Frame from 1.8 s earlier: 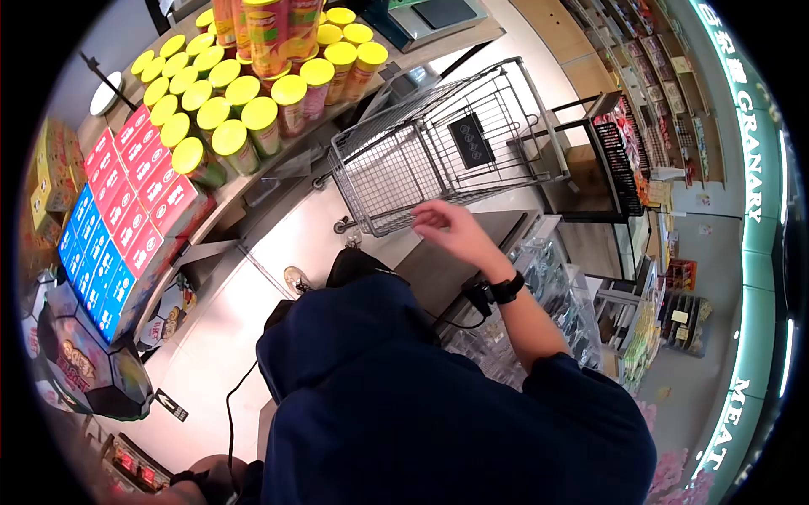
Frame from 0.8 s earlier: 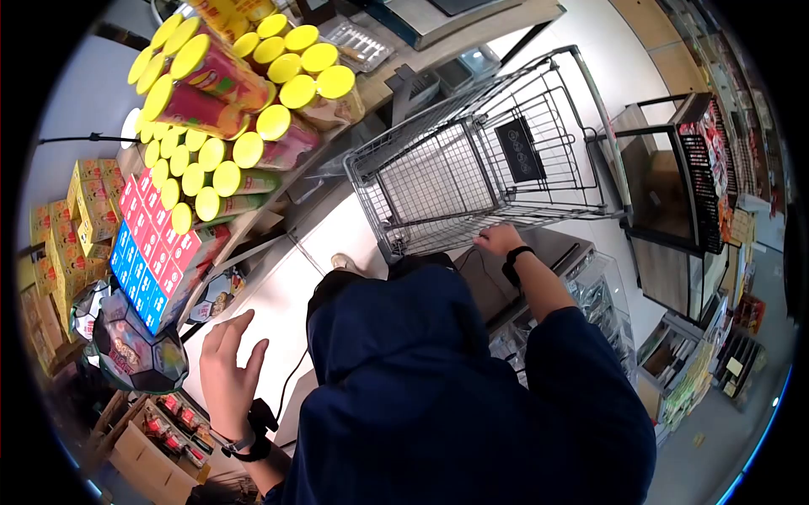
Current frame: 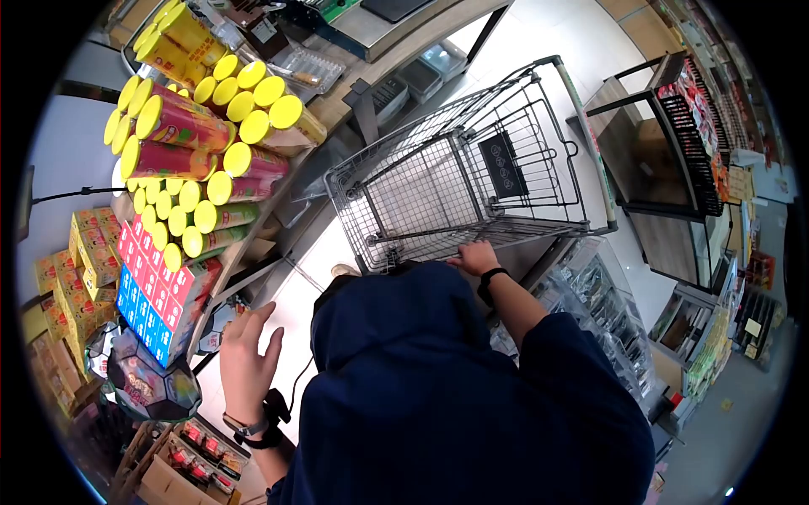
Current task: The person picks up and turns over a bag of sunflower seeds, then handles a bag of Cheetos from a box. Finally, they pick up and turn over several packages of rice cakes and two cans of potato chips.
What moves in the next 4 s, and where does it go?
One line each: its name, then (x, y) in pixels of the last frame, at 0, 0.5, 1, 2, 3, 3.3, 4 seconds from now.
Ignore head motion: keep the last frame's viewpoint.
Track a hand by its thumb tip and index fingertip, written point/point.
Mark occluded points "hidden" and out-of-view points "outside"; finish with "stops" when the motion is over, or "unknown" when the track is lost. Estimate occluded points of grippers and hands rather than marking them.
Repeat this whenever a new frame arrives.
twin pack of yellow Lay's chip cans: (282, 129) (282, 129) (282, 129) (282, 129) (284, 130) (306, 133) (326, 203)
metal wire shopping cart: (461, 177) (459, 175) (458, 173) (464, 168) (482, 158) stops
left hand: (278, 329)/(269, 304) (276, 344)/(266, 322) (273, 345)/(263, 327) (268, 294)/(262, 277) (230, 333)/(223, 321) (228, 321)/(221, 308) (294, 225)/(299, 200)
right hand: (448, 258)/(464, 252) (446, 259)/(462, 253) (445, 252)/(461, 244) (452, 236)/(458, 227) (274, 134)/(280, 95) (296, 142)/(314, 102) (345, 173)/(356, 161)

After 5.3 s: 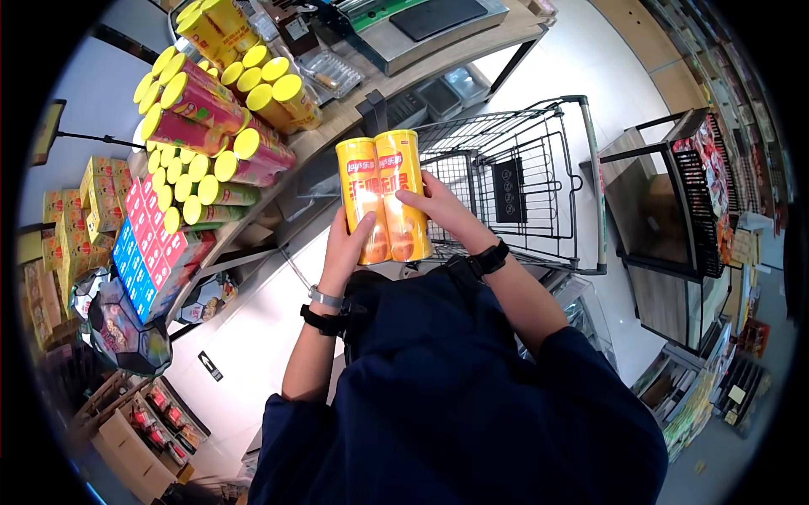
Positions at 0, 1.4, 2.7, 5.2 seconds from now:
twin pack of yellow Lay's chip cans: (384, 197) (467, 186) (431, 217) (516, 213)
left hand: (372, 210)/(365, 202) (442, 198)/(427, 176) (399, 215)/(399, 176) (169, 451)/(134, 428)
right hand: (398, 188)/(401, 178) (471, 200)/(473, 167) (455, 239)/(452, 186) (503, 233)/(522, 189)

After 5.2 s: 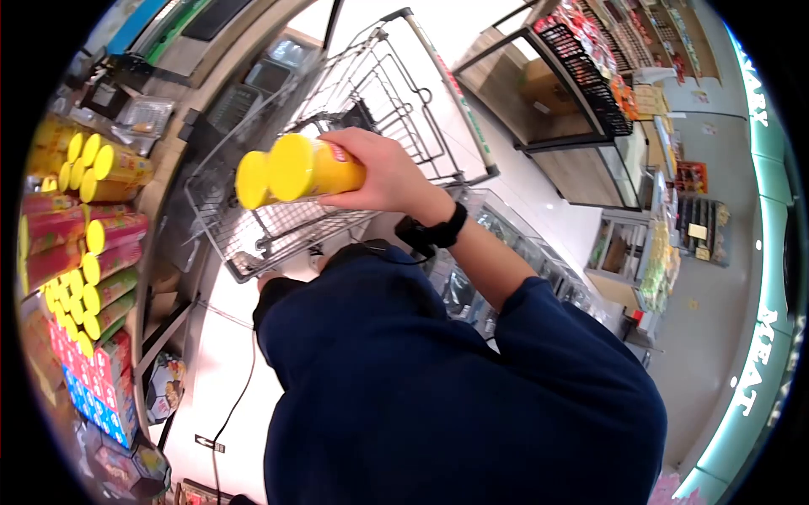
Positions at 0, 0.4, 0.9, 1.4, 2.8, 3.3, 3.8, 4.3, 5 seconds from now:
twin pack of yellow Lay's chip cans: (301, 170) (309, 142) (257, 162) (250, 157) (200, 195) (221, 187) (232, 184) (231, 175) (149, 236)
right hand: (326, 193)/(326, 134) (310, 151)/(320, 111) (273, 183)/(270, 127) (266, 177)/(265, 118) (208, 211)/(211, 184) (239, 199)/(233, 164) (250, 198)/(245, 167) (247, 194)/(245, 160) (140, 249)/(109, 202)

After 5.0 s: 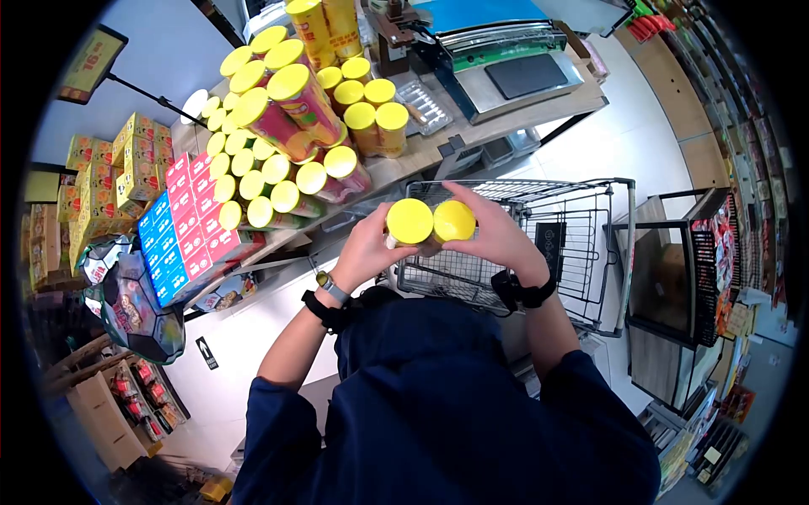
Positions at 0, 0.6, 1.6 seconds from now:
twin pack of yellow Lay's chip cans: (431, 226) (398, 157) (385, 154)
left hand: (417, 247)/(405, 205) (280, 189)/(271, 174) (279, 200)/(257, 176)
right hand: (450, 241)/(447, 184) (404, 164)/(417, 128) (427, 181)/(456, 146)

